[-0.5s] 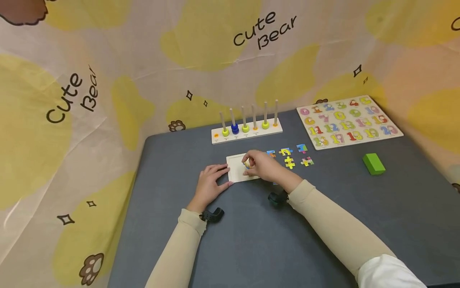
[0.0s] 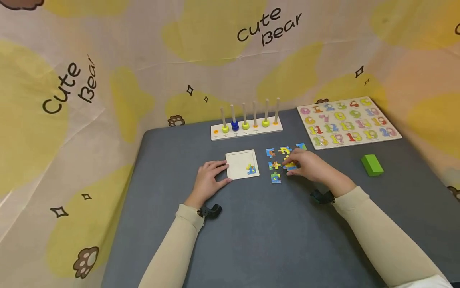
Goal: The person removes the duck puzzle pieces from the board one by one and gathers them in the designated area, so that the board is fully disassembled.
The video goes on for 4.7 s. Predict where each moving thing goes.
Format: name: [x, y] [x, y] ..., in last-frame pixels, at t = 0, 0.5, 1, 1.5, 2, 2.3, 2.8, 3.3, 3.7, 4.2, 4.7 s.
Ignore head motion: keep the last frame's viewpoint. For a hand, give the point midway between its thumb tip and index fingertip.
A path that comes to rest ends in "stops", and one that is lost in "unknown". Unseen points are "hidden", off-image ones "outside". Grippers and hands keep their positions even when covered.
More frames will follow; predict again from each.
yellow and blue edge puzzle piece: [290, 166] [295, 178] stops
yellow and blue corner puzzle piece: [251, 169] [251, 169] [251, 169] [250, 170] [251, 171] [250, 171] [254, 167] [293, 152] [312, 169] [312, 173] [312, 173]
right hand: [282, 170] [294, 180] [291, 176] [246, 171] [244, 175] [245, 175] [249, 169] [290, 156] [309, 165] stops

